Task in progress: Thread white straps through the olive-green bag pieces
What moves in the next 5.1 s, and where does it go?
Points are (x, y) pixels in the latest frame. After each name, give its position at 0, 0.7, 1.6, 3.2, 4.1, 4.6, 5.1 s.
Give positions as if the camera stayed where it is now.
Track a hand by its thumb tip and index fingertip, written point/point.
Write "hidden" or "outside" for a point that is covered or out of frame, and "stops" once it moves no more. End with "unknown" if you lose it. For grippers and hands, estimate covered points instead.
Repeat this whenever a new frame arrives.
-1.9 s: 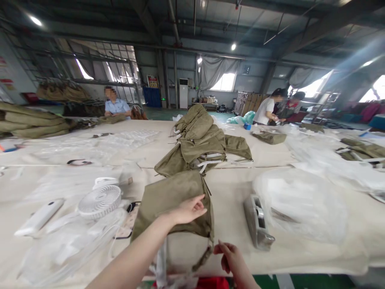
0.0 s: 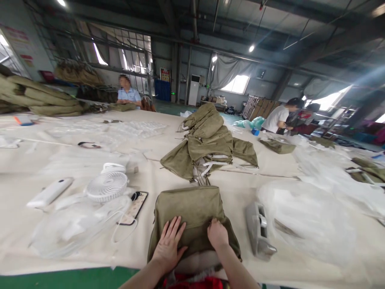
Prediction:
small white wrapping paper: hidden hidden hidden (148, 220) (186, 224) (202, 225) (201, 229)
left hand: (181, 244)/(185, 224) (183, 253)/(184, 225) (179, 246)/(184, 224) (148, 220)/(146, 222) unknown
right hand: (211, 226)/(212, 223) (200, 230)/(198, 233) (199, 228)/(197, 235) (200, 226)/(196, 234) (208, 225)/(206, 233) stops

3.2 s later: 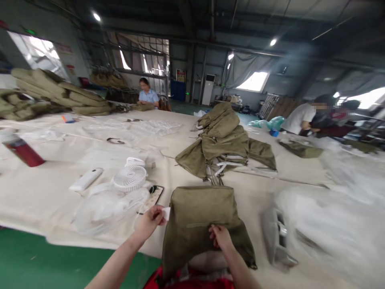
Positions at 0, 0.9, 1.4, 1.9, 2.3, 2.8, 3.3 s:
olive-green bag: (205, 223) (204, 215) (204, 216) (203, 213) stops
small white wrapping paper: (166, 213) (200, 221) (215, 225) (215, 228) (209, 228) (212, 227) (208, 227)
right hand: (214, 226)/(210, 232) (222, 225)/(220, 233) (222, 230)/(219, 232) (221, 227)/(218, 233) (214, 230)/(213, 234) (215, 225)/(213, 231) (212, 228)/(210, 233)

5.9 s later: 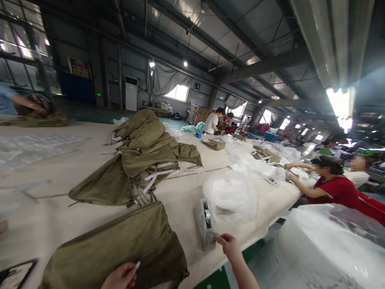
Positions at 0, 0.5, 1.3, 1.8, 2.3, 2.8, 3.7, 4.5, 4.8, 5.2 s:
olive-green bag: (120, 253) (117, 265) (118, 261) (118, 260) (118, 263) (121, 264) (119, 265) (118, 259) (119, 255) (118, 256)
small white wrapping paper: (138, 265) (137, 268) (138, 269) (137, 270) (139, 271) (141, 270) (141, 277) hidden hidden hidden
left hand: (142, 265)/(138, 274) (140, 265)/(138, 274) (132, 275)/(137, 268) (140, 267)/(140, 271) (133, 276)/(139, 272) (137, 274)/(139, 280) (132, 285)/(144, 274) (145, 257)/(149, 257) (145, 255)/(147, 256) (146, 257)/(146, 260)
right hand: (218, 237)/(217, 242) (215, 268)/(217, 275) (142, 272)/(138, 280) (137, 275)/(136, 283) (145, 274)/(145, 279) (142, 271)/(144, 277) (143, 265)/(146, 276) (142, 268)/(146, 275) (148, 258)/(148, 267) (156, 253)/(152, 255)

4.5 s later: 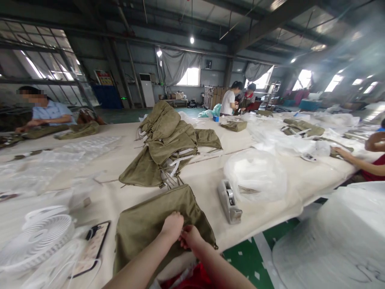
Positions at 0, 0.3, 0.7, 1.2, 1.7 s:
left hand: (178, 225)/(181, 225) (177, 223)/(179, 224) (178, 225)/(179, 227) (176, 228)/(174, 212) (164, 242)/(162, 224)
right hand: (177, 232)/(180, 237) (180, 225)/(181, 232) (185, 222)/(183, 224) (183, 225)/(185, 225) (178, 228)/(181, 225)

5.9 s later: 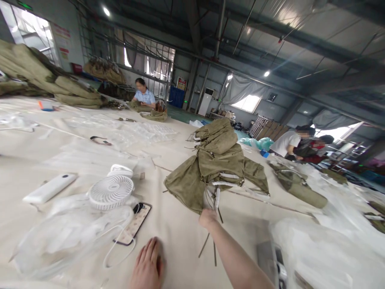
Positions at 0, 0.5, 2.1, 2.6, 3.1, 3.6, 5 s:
olive-green bag: (188, 185) (183, 226) (199, 253) (194, 253) (191, 261) (186, 254) (186, 259)
small white wrapping paper: hidden hidden hidden hidden (92, 236) (196, 268) (206, 280)
left hand: (158, 259)/(158, 241) (155, 263)/(158, 248) (130, 284)/(141, 264) (85, 241)/(82, 243) (98, 236)/(91, 238) (201, 270)/(196, 269) (204, 280)/(205, 287)
right hand: (202, 218)/(203, 218) outside unknown

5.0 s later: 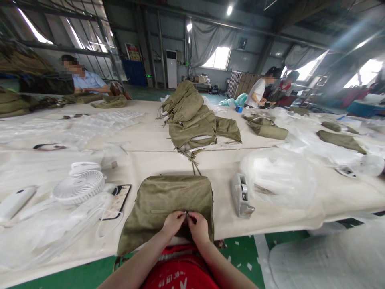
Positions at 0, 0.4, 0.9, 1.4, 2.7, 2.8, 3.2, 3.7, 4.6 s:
right hand: (189, 218)/(187, 215) (191, 220)/(186, 217) (188, 216)/(186, 221) (186, 212)/(185, 217) (186, 211)/(187, 218) (185, 211)/(187, 218) (183, 211)/(184, 221) (252, 203)/(251, 203) (243, 223)/(244, 228)

